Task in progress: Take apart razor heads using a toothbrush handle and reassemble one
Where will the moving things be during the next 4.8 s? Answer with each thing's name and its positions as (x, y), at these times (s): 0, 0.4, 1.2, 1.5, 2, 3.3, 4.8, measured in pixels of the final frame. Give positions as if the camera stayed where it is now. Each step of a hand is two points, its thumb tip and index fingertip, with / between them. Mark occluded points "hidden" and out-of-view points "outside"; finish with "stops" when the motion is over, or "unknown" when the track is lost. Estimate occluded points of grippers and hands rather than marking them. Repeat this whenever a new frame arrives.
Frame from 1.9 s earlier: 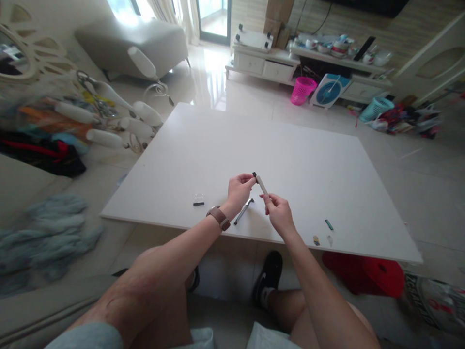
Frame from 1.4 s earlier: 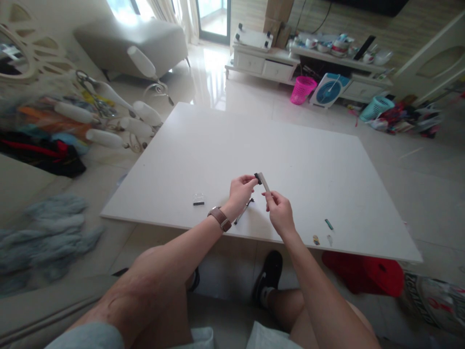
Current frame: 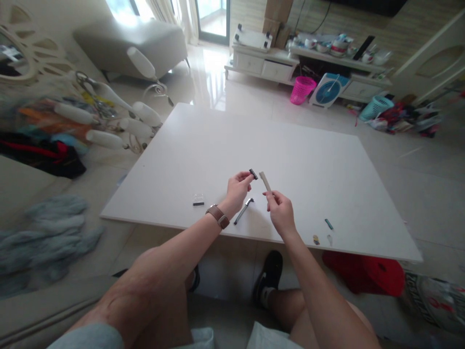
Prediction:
black and green razor cartridge: (253, 174) (255, 173) (260, 180) (255, 174) (255, 173) (259, 179) (260, 182)
left hand: (256, 175)/(253, 175) (257, 176)/(256, 177) (262, 182)/(262, 183) (256, 175)/(255, 176) (256, 175)/(255, 175) (261, 180)/(260, 182) (261, 183)/(261, 184)

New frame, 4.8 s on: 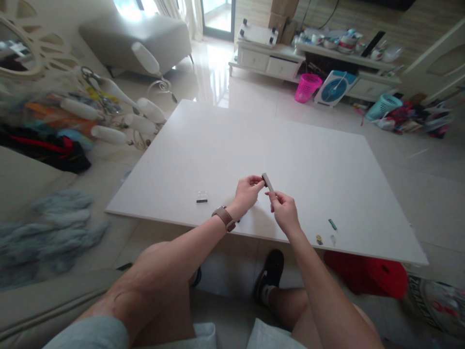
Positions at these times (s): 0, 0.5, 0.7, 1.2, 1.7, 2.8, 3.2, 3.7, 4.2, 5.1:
beige toothbrush: (271, 190) (291, 188) (293, 189) (294, 188) (285, 188) (273, 189) stops
black and green razor cartridge: (264, 180) (271, 181) (274, 189) (275, 186) (265, 176) (266, 179) (258, 171) (264, 177) (259, 173) (264, 179)
left hand: (266, 181)/(265, 183) (270, 183)/(271, 183) (270, 190)/(275, 191) (275, 186)/(275, 189) (267, 177)/(265, 178) (266, 179)/(266, 180) (259, 172)/(258, 173) (265, 176)/(264, 178) (260, 173)/(260, 175) (265, 180)/(265, 181)
right hand: (269, 191)/(264, 197) (282, 184)/(277, 189) (280, 186)/(278, 188) (275, 191)/(279, 189) (280, 186)/(273, 190) (271, 188)/(265, 195) stops

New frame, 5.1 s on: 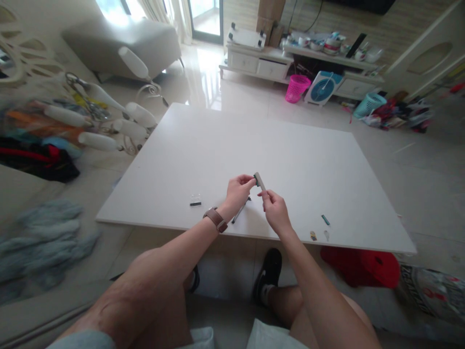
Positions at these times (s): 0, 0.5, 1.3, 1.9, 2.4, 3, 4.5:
beige toothbrush: (264, 190) (269, 187) (268, 200) (273, 202) (273, 205) (274, 204) (280, 208)
left hand: (257, 180)/(257, 182) (257, 179)/(257, 181) (250, 174)/(249, 175) (249, 174)/(248, 175) (249, 174)/(248, 175) (249, 174)/(249, 176) (261, 183)/(259, 184)
right hand: (263, 191)/(258, 198) (269, 193)/(267, 189) (270, 206)/(263, 201) (274, 207)/(269, 201) (278, 209)/(275, 207) (277, 209)/(275, 207) (270, 191)/(270, 195)

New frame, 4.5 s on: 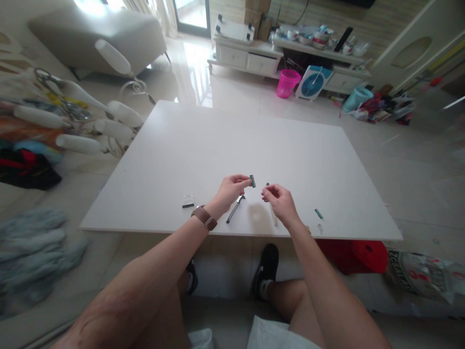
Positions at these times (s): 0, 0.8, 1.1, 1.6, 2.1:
black and green razor cartridge: (253, 180) (260, 186) (259, 186) (260, 185) (287, 191)
left hand: (254, 180)/(252, 182) (263, 188)/(260, 189) (262, 187)/(259, 188) (262, 188)/(260, 189) (262, 191)/(263, 193)
right hand: (263, 189)/(263, 192) (259, 190)/(259, 187) (258, 190)/(258, 187) (258, 190)/(258, 187) (287, 196)/(287, 192)

